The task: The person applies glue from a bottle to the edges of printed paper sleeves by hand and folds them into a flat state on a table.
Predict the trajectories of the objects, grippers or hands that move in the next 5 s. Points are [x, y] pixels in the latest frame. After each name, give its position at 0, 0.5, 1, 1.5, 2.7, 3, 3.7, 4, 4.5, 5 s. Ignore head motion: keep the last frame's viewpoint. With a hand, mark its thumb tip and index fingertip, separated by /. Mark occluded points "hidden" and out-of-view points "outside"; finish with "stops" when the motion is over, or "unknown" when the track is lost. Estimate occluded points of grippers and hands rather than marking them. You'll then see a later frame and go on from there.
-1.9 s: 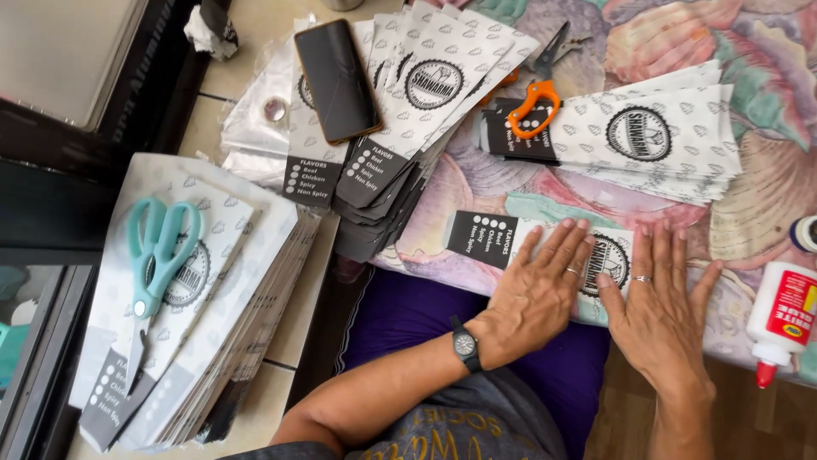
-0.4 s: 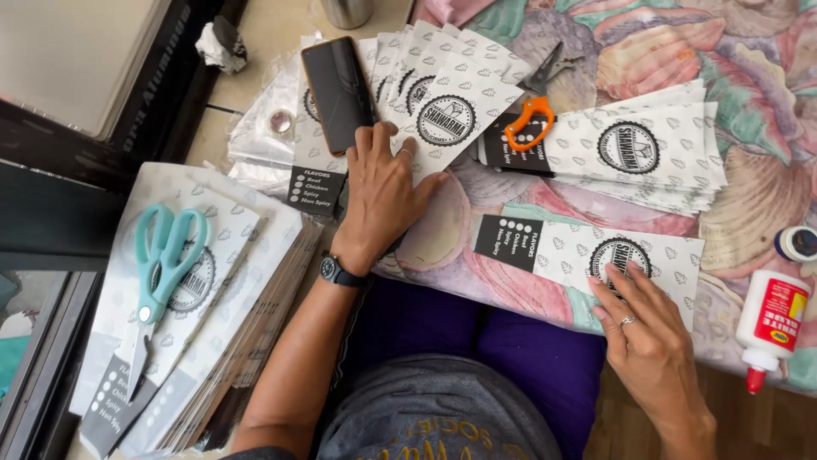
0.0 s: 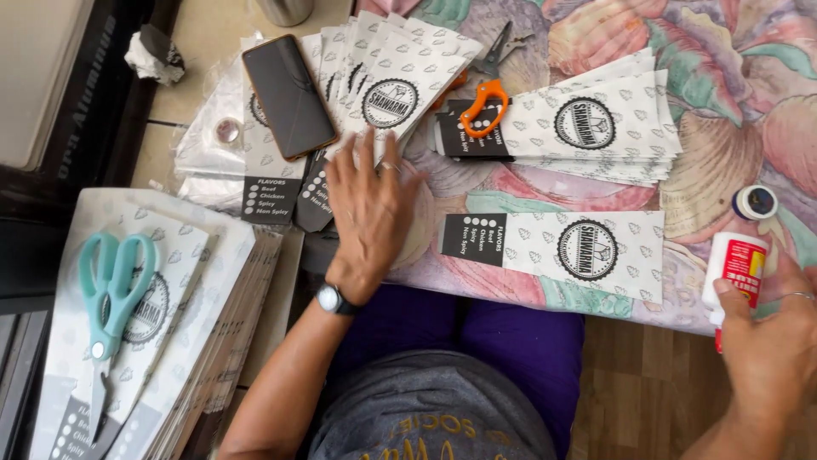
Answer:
white glue bottle with red nozzle: [737, 277] [799, 328] [711, 311] [704, 304] [727, 272] [734, 274] stops
left hand: [422, 172]/[391, 138] [508, 265]/[514, 253] [511, 235]/[496, 242] [515, 230]/[495, 236] [525, 287]/[537, 256] [523, 304]/[539, 257] [509, 310]/[545, 260] [509, 309]/[547, 258] [595, 279]/[603, 240] [528, 269]/[482, 192]
right hand: [722, 284]/[774, 257] [805, 336]/outside [697, 315]/[733, 324] [685, 306]/[720, 313] [722, 277]/[761, 260] [531, 326]/[552, 271] [578, 289]/[562, 239] [686, 223]/[701, 196] [605, 268]/[627, 209] [569, 270]/[637, 207]

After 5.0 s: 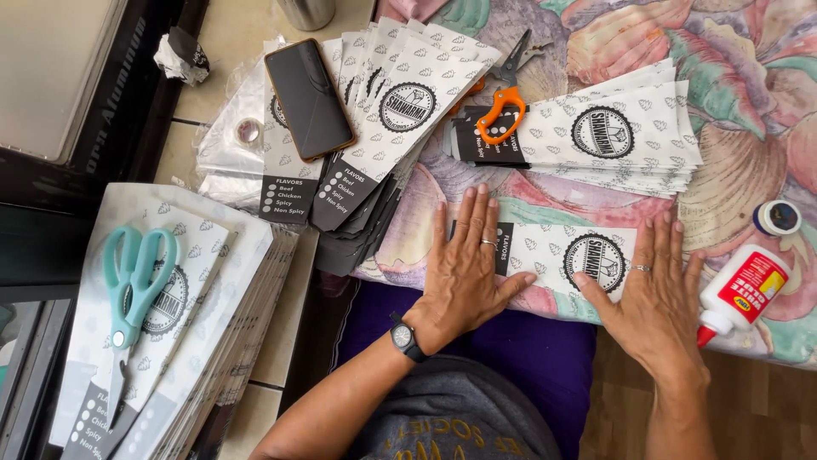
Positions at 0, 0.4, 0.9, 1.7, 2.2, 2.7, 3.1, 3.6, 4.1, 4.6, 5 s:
white glue bottle with red nozzle: [743, 289] [743, 289] [743, 289] [738, 297] [812, 335] [757, 318] [723, 310] [532, 267] [768, 297] [761, 306] [761, 306]
printed shawarma paper sleeve: [567, 259] [570, 291] [420, 119] [382, 106] stops
printed shawarma paper sleeve: [580, 133] [580, 133] [577, 222] [571, 251] [568, 249] [581, 247] [583, 241] [587, 237] [576, 247] [572, 247] [581, 245]
left hand: [539, 277]/[495, 198] [542, 306]/[560, 275] [391, 134]/[378, 132] [441, 159]/[393, 111] [533, 272]/[530, 247] [527, 232]/[522, 234] [526, 224]/[512, 226] [530, 216]/[518, 221] [533, 277]/[557, 251] [544, 316]/[564, 259] [549, 313]/[501, 222]
right hand: [580, 279]/[652, 218] [622, 192]/[631, 158] [601, 252]/[592, 240] [735, 293]/[793, 287] outside [756, 320]/[812, 330] [725, 311]/[776, 318] [535, 278]/[570, 263] [789, 286]/outside [574, 321]/[612, 255] [617, 296]/[668, 255]

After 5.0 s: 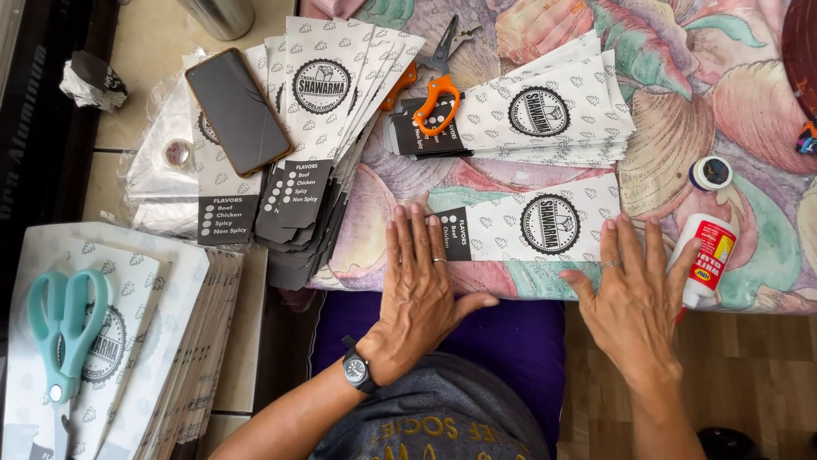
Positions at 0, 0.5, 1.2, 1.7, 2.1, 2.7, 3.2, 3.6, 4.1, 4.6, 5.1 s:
white glue bottle with red nozzle: [703, 259] [703, 259] [703, 259] [703, 259] [694, 261] [739, 289] [711, 272] [633, 268] [478, 268] [698, 244] [688, 249]
printed shawarma paper sleeve: [526, 226] [518, 228] [464, 212] [343, 136] [325, 125] stops
printed shawarma paper sleeve: [516, 115] [516, 115] [516, 115] [523, 176] [513, 238] [523, 236] [532, 233] [531, 231] [527, 220] [522, 235] [517, 235]
left hand: [501, 298]/[441, 215] [510, 306]/[503, 226] [416, 217]/[413, 211] [363, 152]/[323, 173] [403, 181]/[371, 148] [487, 263]/[485, 252] [482, 231]/[473, 234] [478, 220]/[467, 228] [473, 209]/[469, 220] [493, 284]/[501, 243] [467, 308]/[483, 243]
right hand: [563, 272]/[605, 225] [567, 227]/[565, 178] [553, 164]/[550, 116] [551, 206]/[535, 199] [694, 254]/[746, 233] [738, 295]/[782, 285] [702, 273]/[756, 277] [633, 269]/[681, 256] [486, 282]/[515, 259] [714, 231]/[752, 215] [551, 302]/[585, 234]

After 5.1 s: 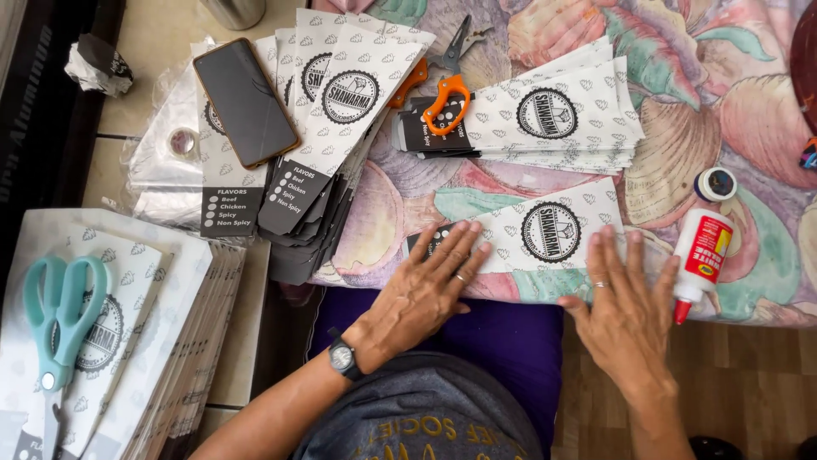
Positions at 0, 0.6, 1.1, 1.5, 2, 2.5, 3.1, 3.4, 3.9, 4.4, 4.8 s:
white glue bottle with red nozzle: [701, 256] [701, 256] [701, 256] [701, 256] [703, 262] [697, 310] [697, 296] [586, 284] [480, 276] [691, 260] [692, 269]
printed shawarma paper sleeve: [526, 235] [518, 264] [357, 116] [351, 105] stops
printed shawarma paper sleeve: [523, 116] [523, 116] [528, 214] [505, 251] [510, 251] [510, 250] [516, 244] [518, 239] [513, 235] [508, 248] [507, 250]
left hand: [471, 307]/[492, 242] [476, 283]/[495, 261] [332, 138]/[316, 160] [367, 156]/[322, 125] [487, 275]/[487, 241] [484, 277]/[489, 254] [483, 238]/[466, 239] [483, 228]/[467, 233] [482, 227]/[472, 230] [486, 303]/[508, 265] [454, 298]/[487, 254]
right hand: [558, 304]/[595, 237] [570, 165]/[570, 124] [562, 245]/[547, 228] [529, 288]/[534, 253] [703, 267]/[721, 252] [693, 319]/[756, 304] [692, 298]/[743, 308] [585, 292]/[628, 285] [492, 289]/[520, 271] [689, 260]/[733, 241] [536, 313]/[574, 256]

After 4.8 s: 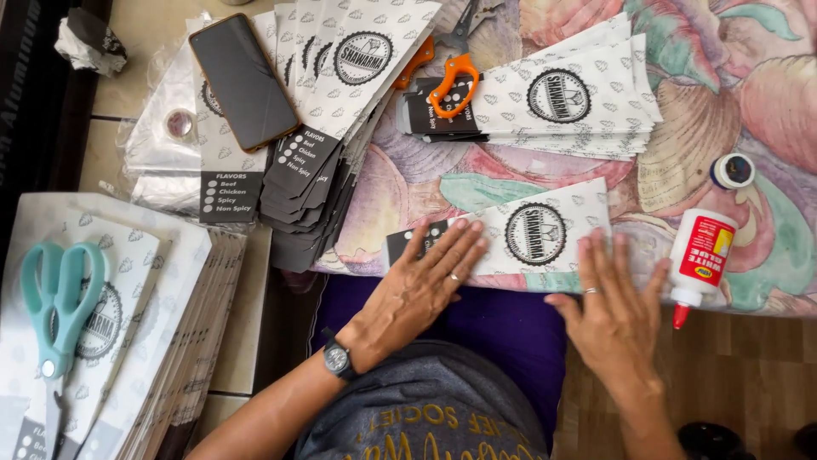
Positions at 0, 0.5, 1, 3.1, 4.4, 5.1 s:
white glue bottle with red nozzle: [701, 258] [701, 258] [701, 258] [677, 279] [520, 273] [699, 256]
printed shawarma paper sleeve: [509, 238] [501, 245] [360, 108] [321, 87] stops
printed shawarma paper sleeve: [536, 100] [536, 100] [531, 99] [519, 231] [528, 222] [517, 235]
left hand: [454, 286]/[488, 241] [467, 286]/[489, 255] [317, 127]/[312, 135] [463, 252]/[461, 258] [471, 206]/[448, 217] [470, 270]/[487, 243]
right hand: [538, 302]/[578, 244] [585, 267]/[601, 243] [543, 143]/[541, 111] [671, 250]/[717, 240] [525, 275]/[561, 263] [715, 248]/[737, 241]

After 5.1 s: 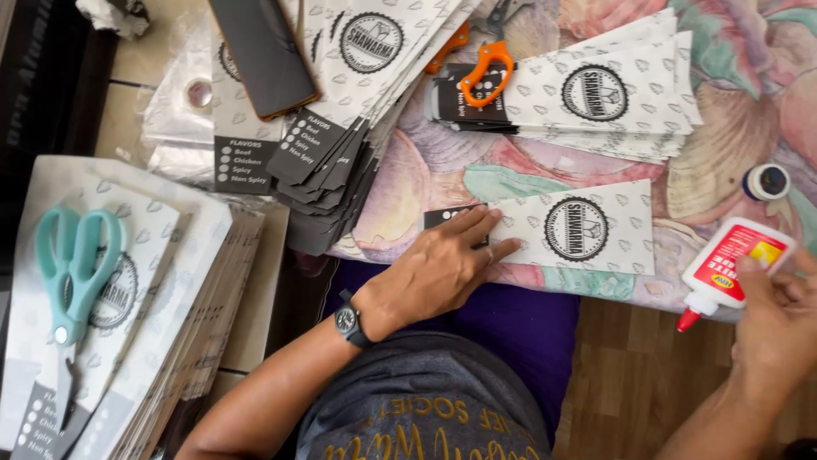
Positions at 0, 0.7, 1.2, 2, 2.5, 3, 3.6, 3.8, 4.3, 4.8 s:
white glue bottle with red nozzle: [734, 266] [754, 287] [754, 287] [754, 287] [754, 287] [751, 275] [787, 326] [795, 330] [776, 323] [763, 311]
printed shawarma paper sleeve: [549, 231] [563, 235] [549, 249] [357, 72] [362, 67] [358, 57] stops
printed shawarma paper sleeve: [571, 96] [571, 96] [571, 96] [581, 121] [549, 240] [553, 240] [562, 231] [558, 235] stops
left hand: [496, 264]/[515, 238] [459, 278]/[479, 254] [501, 283]/[485, 260] [386, 133]/[331, 134] [387, 133]/[337, 111] [482, 245]/[491, 226] [496, 244]/[481, 259] [494, 249]/[472, 250] [489, 234]/[485, 237] [488, 227]/[483, 230]
right hand: [747, 259]/[771, 253] [538, 304]/[563, 250] [649, 251]/[686, 227] [623, 151]/[605, 149] [574, 273]/[567, 262] [744, 275]/[781, 278] [804, 339]/outside [813, 348]/outside [757, 320]/[811, 338] [733, 306]/[797, 311]

